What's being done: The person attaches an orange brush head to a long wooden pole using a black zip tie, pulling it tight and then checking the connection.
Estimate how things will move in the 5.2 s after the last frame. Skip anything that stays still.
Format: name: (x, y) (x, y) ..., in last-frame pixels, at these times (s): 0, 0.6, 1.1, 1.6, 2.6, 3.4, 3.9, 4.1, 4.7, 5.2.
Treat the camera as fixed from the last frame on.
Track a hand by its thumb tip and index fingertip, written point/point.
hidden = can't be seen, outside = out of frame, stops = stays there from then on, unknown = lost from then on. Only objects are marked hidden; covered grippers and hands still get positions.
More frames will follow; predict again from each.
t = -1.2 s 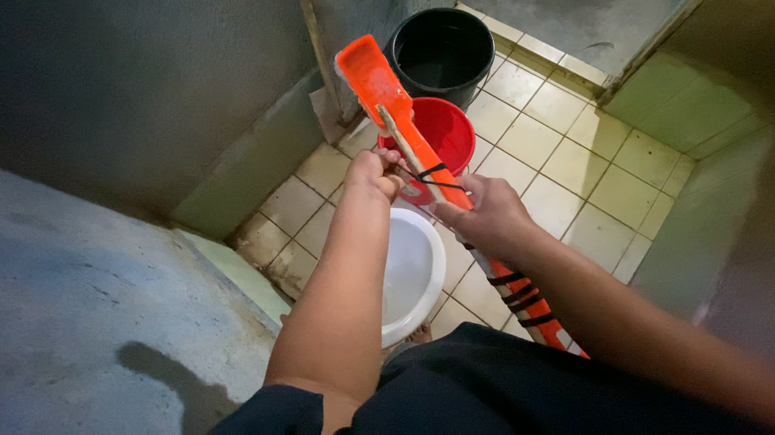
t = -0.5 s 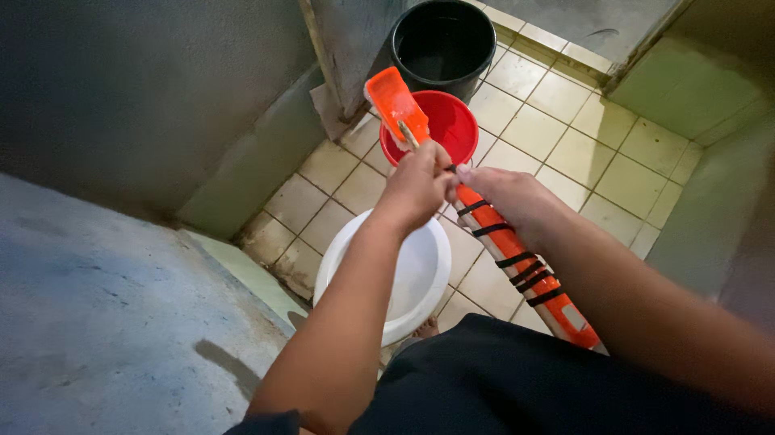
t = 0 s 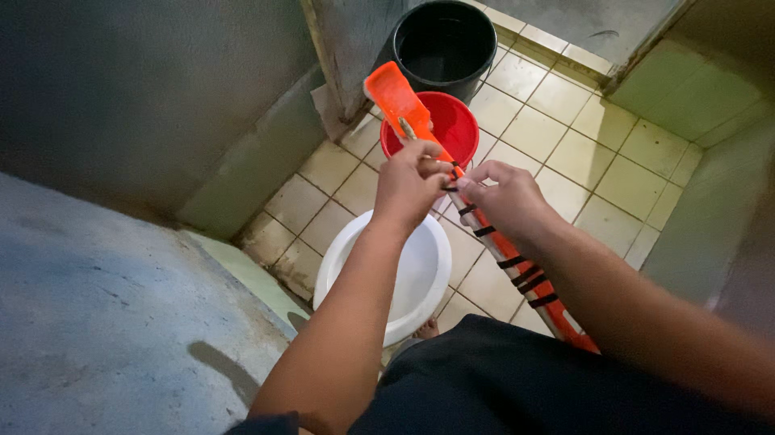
orange brush tied to a wooden pole: (472, 210) (484, 216) (490, 195) (481, 200) (486, 209) (488, 201) (468, 215) (467, 214) (465, 232) (428, 254)
left hand: (441, 174)/(439, 152) (467, 186)/(456, 172) (471, 170)/(448, 167) (451, 170)/(437, 172) (468, 180)/(445, 161) (397, 187)/(400, 174) (398, 175)/(398, 168) (394, 172)/(393, 167) (413, 183)/(436, 197) (386, 227)/(398, 236)
right hand: (460, 181)/(462, 190) (476, 187)/(477, 193) (478, 171)/(485, 165) (465, 180)/(466, 171) (478, 174)/(474, 181) (468, 213)/(484, 176) (443, 218)/(447, 184) (441, 223)/(446, 188) (434, 221)/(451, 178) (573, 352)/(566, 311)

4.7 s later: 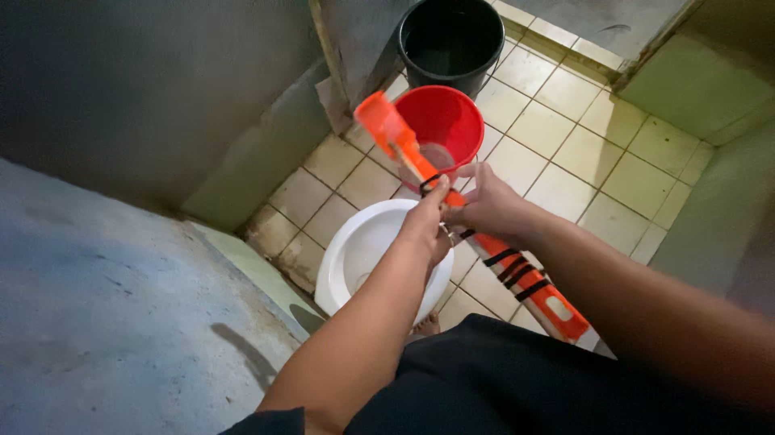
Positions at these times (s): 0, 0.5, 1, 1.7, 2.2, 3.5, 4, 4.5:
orange brush tied to a wooden pole: (472, 230) (434, 251) (417, 244) (398, 266) (424, 230) (408, 214) stops
left hand: (421, 178)/(444, 194) (392, 222)/(403, 232) (462, 284)/(469, 271) (462, 301)/(453, 295) (482, 276)/(483, 250) (394, 206)/(402, 214) (399, 215)/(405, 215) (393, 211)/(405, 215)
right hand: (441, 219)/(459, 175) (579, 355)/(573, 313) (501, 307)/(482, 285) (498, 335)/(485, 298) (514, 278)/(497, 264) (504, 281)/(498, 268) (504, 286)/(495, 276) (500, 286)/(491, 276)

